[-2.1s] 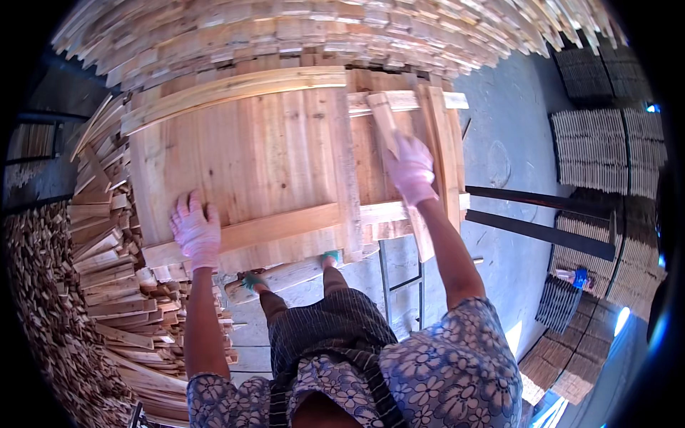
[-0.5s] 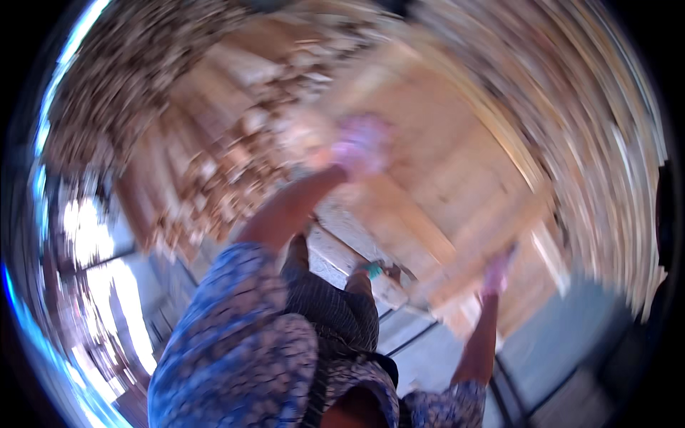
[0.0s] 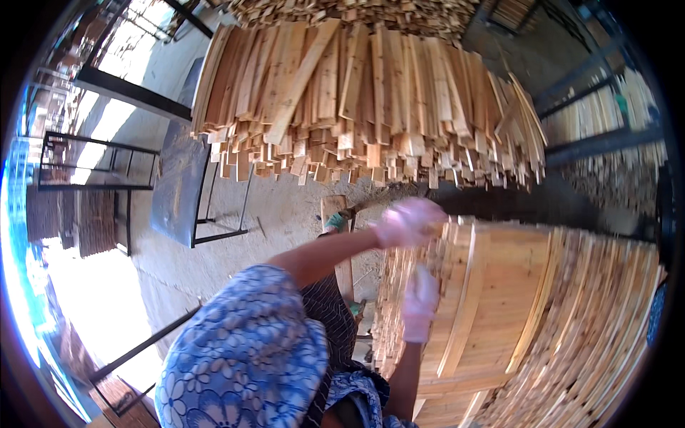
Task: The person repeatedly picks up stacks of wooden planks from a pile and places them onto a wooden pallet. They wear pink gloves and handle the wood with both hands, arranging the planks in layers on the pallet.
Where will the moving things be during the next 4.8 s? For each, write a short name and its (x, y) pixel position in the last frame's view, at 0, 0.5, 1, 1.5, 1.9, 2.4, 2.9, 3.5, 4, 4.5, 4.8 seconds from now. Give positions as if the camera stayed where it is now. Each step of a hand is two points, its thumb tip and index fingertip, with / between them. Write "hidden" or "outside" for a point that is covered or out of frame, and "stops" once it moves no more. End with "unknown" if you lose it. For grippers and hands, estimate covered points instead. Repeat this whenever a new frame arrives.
small bundle of wooden planks: (334, 80) (334, 66) (332, 66) (334, 87) (336, 116) (348, 156) (516, 277) (504, 341) (508, 338) (484, 368) (484, 372)
left hand: (434, 233)/(442, 215) (318, 122)/(309, 103) (347, 113)/(324, 97) (348, 146)/(325, 126) (334, 159)/(340, 166) (343, 212)/(346, 214) (455, 280)/(461, 271) (476, 302)/(487, 285) (475, 285)/(488, 273) (453, 271)/(483, 253) (465, 276)/(490, 257)
right hand: (412, 280)/(421, 267) (370, 133)/(380, 138) (348, 122)/(370, 137) (350, 158)/(366, 168) (355, 156)/(355, 159) (351, 224)/(358, 213) (453, 295)/(470, 291) (460, 341)/(475, 350) (452, 341)/(475, 353) (430, 381)/(443, 385) (425, 397)/(439, 406)

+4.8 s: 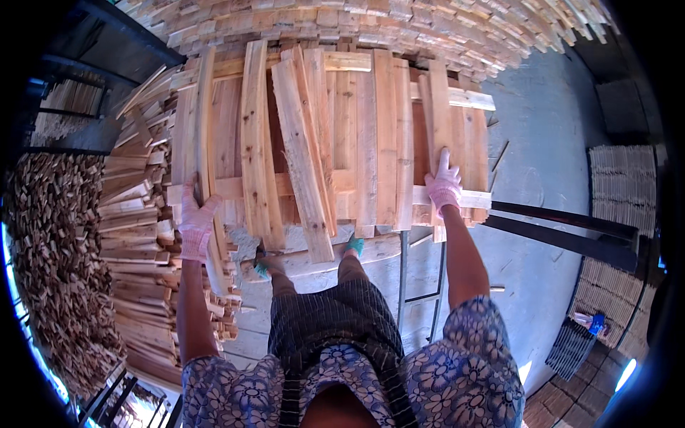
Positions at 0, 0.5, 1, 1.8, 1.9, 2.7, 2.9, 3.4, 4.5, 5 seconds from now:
small bundle of wooden planks: (300, 155) (312, 154) (289, 154) (291, 145) (290, 144) (204, 143) (265, 149) (230, 138) (428, 148) (415, 147)
left hand: (215, 198)/(194, 174) (405, 189)/(383, 164) (226, 189)/(203, 170) (270, 158)/(241, 130) (284, 161)/(252, 128) (221, 168)/(197, 147) (218, 171)/(196, 152) (243, 165)/(220, 143) (437, 217)/(424, 189) (415, 255)/(415, 232)
right hand: (430, 176)/(448, 151) (413, 140)/(423, 128) (395, 154)/(399, 141) (394, 178)/(415, 140) (447, 173)/(463, 141) (349, 151)/(358, 124) (304, 146)/(321, 114) (426, 169)/(448, 137) (460, 159)/(477, 135) (455, 122)/(462, 115)

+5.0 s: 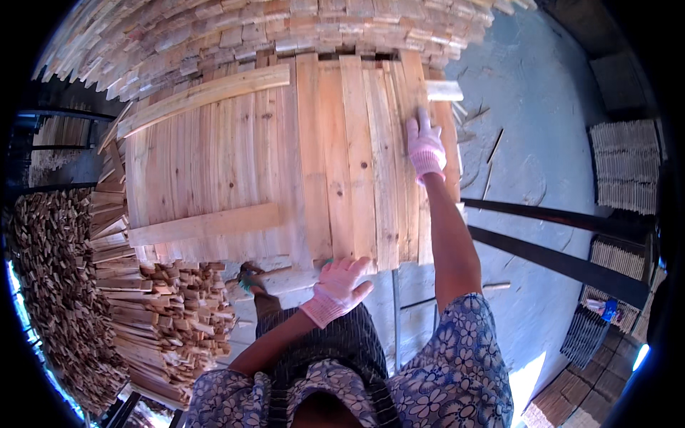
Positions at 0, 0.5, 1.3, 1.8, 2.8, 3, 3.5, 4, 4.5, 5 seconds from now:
bundle of wooden planks: hidden hidden (132, 335) (129, 346) (142, 341) (150, 337) (144, 345) (140, 351) (100, 326) (145, 212)
left hand: (366, 286)/(364, 260) (426, 249)/(438, 235) (202, 337)/(202, 336) (189, 339)/(187, 340) (196, 342)/(193, 345) (207, 348)/(203, 348) (173, 349)/(183, 337) (180, 350)/(189, 335) (155, 334)/(161, 324) (189, 208)/(177, 201)
right hand: (412, 122)/(423, 110) (413, 130)/(426, 105) (217, 259)/(209, 243) (149, 335)/(140, 312) (176, 331)/(169, 301) (182, 333)/(182, 301) (164, 318)/(174, 310) (162, 335)/(170, 318) (147, 333)/(153, 303) (210, 224)/(240, 200)

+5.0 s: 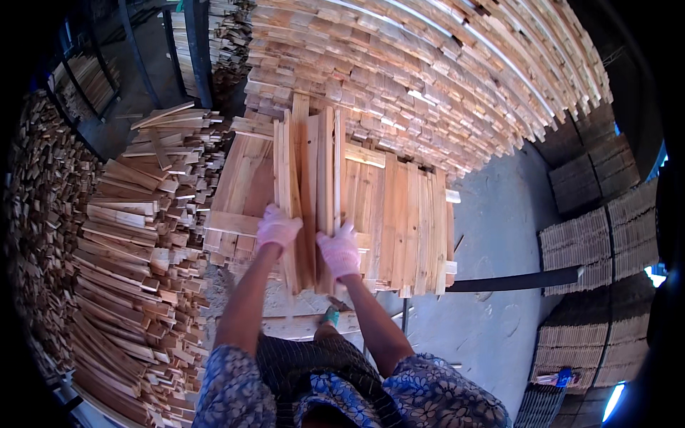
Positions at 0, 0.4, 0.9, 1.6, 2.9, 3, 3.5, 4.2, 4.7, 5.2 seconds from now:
bundle of wooden planks: (308, 198) (315, 208) (320, 201) (348, 197) (267, 205) (265, 202) (276, 207) (263, 202) (288, 209) (298, 200)
wooden plank with dark knot: hidden hidden (318, 214) (318, 214) (318, 214) (318, 214) (318, 214) (318, 214) (366, 279) (392, 293)
left hand: (290, 220)/(269, 212) (265, 214)/(243, 205) (247, 202)/(228, 185) (232, 205)/(214, 188) (235, 204)/(218, 189) (234, 204)/(215, 188) (249, 203)/(229, 187) (246, 206)/(224, 186) (304, 213)/(281, 188) (304, 217)/(275, 191)
right hand: (321, 236)/(347, 227) (341, 229)/(364, 213) (351, 222)/(372, 198) (439, 244)/(457, 238) (422, 253)/(436, 234) (448, 258)/(461, 240) (449, 240)/(455, 235) (315, 189)/(331, 172) (391, 244)/(415, 239) (411, 237)/(423, 212)

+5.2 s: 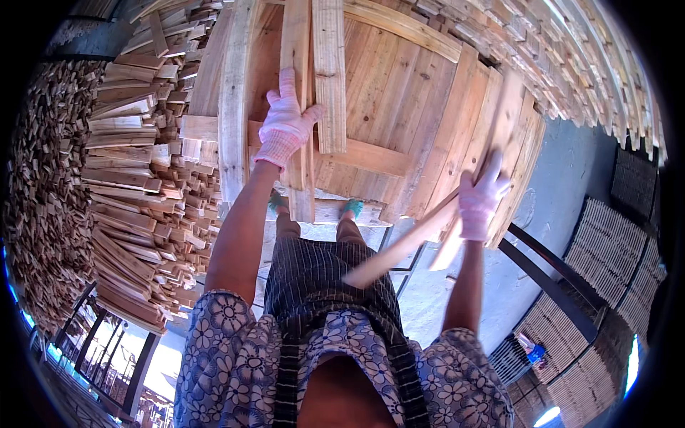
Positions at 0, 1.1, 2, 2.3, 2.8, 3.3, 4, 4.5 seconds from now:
bundle of wooden planks: (298, 102) (418, 92) (387, 236) (408, 242) (408, 266) (431, 256) (451, 209) (453, 228)
wooden plank with dark knot: (417, 235) (479, 109) (488, 101) (494, 104) stops
pale wooden plank: (236, 96) (236, 96) (236, 96) (236, 96) (236, 96) (236, 96) (236, 96) (239, 77)
left hand: (322, 111)/(283, 71) (393, 144)/(379, 106) (386, 247)/(378, 225) (404, 246)/(406, 240) (411, 265)/(412, 262) (436, 261)/(436, 252) (259, 183)/(227, 166) (259, 182)/(236, 158)
right hand: (468, 175)/(496, 150) (479, 126)/(473, 97) (485, 107)/(476, 81) (491, 110)/(490, 87) (510, 182)/(520, 178) (483, 220)/(494, 198) (466, 221)/(461, 205) (342, 89)/(356, 53)

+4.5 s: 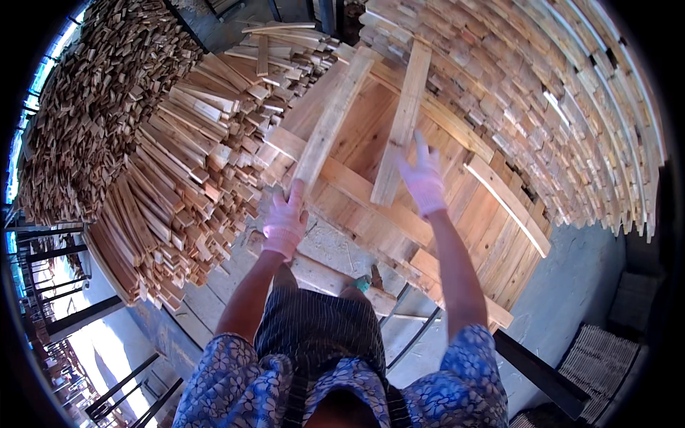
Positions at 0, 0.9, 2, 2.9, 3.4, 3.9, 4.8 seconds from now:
pale wooden plank: (334, 120) (315, 91) hidden hidden hidden hidden hidden
pale wooden plank: (404, 123) (381, 132) hidden hidden hidden hidden hidden
thick bundle of wooden planks: hidden hidden (107, 240) (113, 263) (113, 255) (109, 249) (142, 260)
left hand: (305, 212)/(297, 183) (292, 160)/(290, 137) (253, 163)/(247, 151) (115, 274)/(119, 275) (125, 271)/(125, 274) (120, 253)/(129, 264) (170, 288)/(185, 278)
right hand: (402, 160)/(418, 137) (372, 147)/(388, 129) (324, 113)/(329, 100) (140, 262)/(141, 230) (132, 254)/(141, 228) (129, 237)/(144, 211) (164, 242)/(178, 242)

